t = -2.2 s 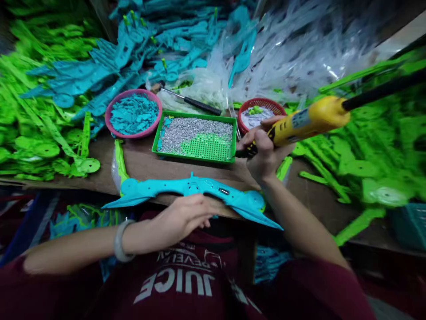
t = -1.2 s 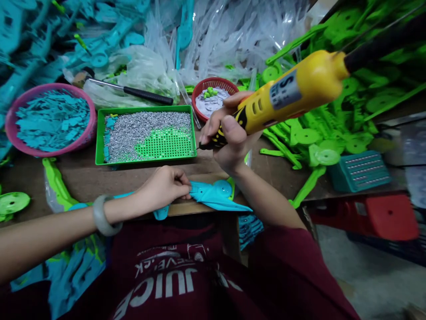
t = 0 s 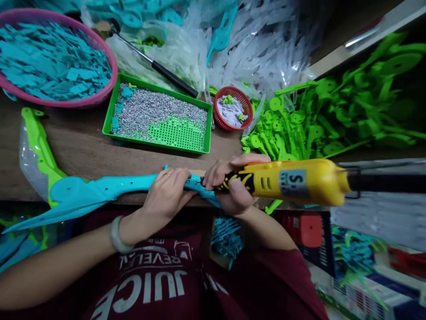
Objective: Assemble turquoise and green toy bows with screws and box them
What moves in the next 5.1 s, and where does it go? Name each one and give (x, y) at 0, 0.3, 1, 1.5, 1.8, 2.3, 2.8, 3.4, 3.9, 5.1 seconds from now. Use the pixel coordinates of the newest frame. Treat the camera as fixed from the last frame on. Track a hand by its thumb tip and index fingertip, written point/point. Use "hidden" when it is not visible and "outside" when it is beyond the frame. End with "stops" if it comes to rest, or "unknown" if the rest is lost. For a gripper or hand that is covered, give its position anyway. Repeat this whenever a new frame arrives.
turquoise and green toy bow: (163, 185) (164, 185) (156, 185) (158, 185) (158, 186) (151, 182) (154, 188) (152, 183) stops
yellow electric screwdriver: (273, 180) (281, 184) hidden hidden (259, 185) (261, 154) (211, 103) (279, 133) (252, 183) (321, 120)
left hand: (195, 187)/(192, 180) (194, 185)/(191, 182) (190, 191)/(177, 195) (195, 190)/(186, 184) (184, 190)/(182, 181) (174, 187)/(180, 181) (201, 203)/(206, 198) (196, 205)/(204, 199) (195, 206)/(200, 209) (203, 203)/(212, 196)

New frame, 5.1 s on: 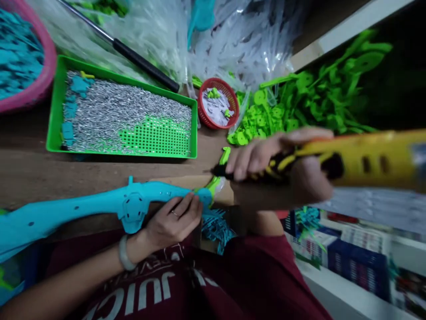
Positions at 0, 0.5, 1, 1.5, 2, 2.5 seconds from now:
yellow electric screwdriver: (346, 163) (291, 216) (260, 148) (235, 92) (273, 100) (327, 275)
left hand: (194, 215)/(203, 207) (196, 217)/(204, 208) (205, 214)/(206, 209) (200, 218)/(207, 205) stops
right hand: (283, 151)/(286, 143) (245, 210)/(250, 203) unknown

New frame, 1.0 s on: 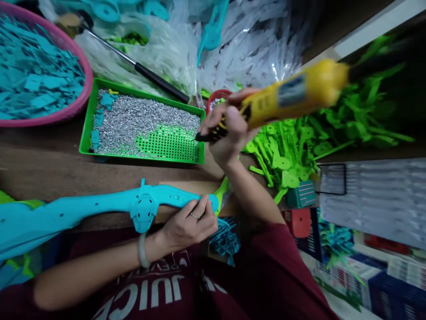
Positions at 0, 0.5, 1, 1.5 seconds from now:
yellow electric screwdriver: (264, 153) (240, 102) (274, 109) (339, 289)

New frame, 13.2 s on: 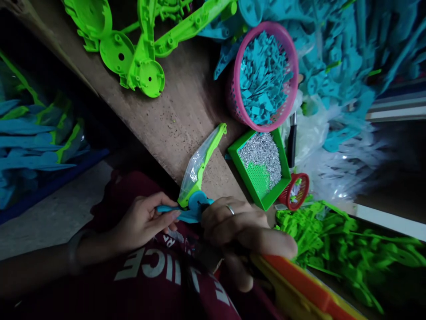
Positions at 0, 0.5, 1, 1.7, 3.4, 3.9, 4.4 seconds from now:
turquoise and green toy bow: (223, 222) (235, 221) stops
yellow electric screwdriver: (300, 292) outside hidden outside (410, 233) (341, 195) (335, 192)
left hand: (180, 212)/(177, 212) (234, 278)/(254, 264) outside (278, 270)/(264, 263) (272, 181)/(266, 177) unknown

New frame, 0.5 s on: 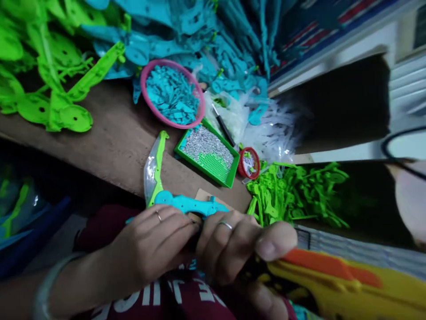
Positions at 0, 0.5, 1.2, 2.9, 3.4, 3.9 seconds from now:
yellow electric screwdriver: (333, 284) (379, 301) (326, 255) (309, 162) (270, 155) (266, 155)
left hand: (187, 248)/(199, 228) (233, 273)/(224, 279) (226, 227)/(219, 228) (224, 165)/(220, 164) unknown
right hand: outside/(284, 264) outside/(306, 283) (286, 259)/(313, 229) (329, 163)/(320, 154) (261, 148)/(267, 143) (257, 146)/(258, 147)

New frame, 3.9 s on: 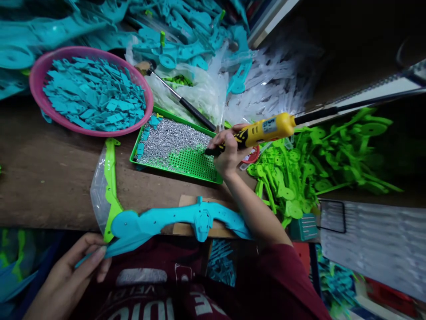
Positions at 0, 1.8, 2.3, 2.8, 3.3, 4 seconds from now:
turquoise and green toy bow: (202, 218) (203, 219) (181, 222) (176, 223) (172, 207) (157, 202)
yellow electric screwdriver: (253, 135) hidden (337, 145) stops
left hand: (107, 240)/(105, 255) (97, 259)/(115, 253) (79, 293)/(103, 265) (64, 281)/(96, 248) (251, 256)/(241, 247) (264, 271)/(247, 254)

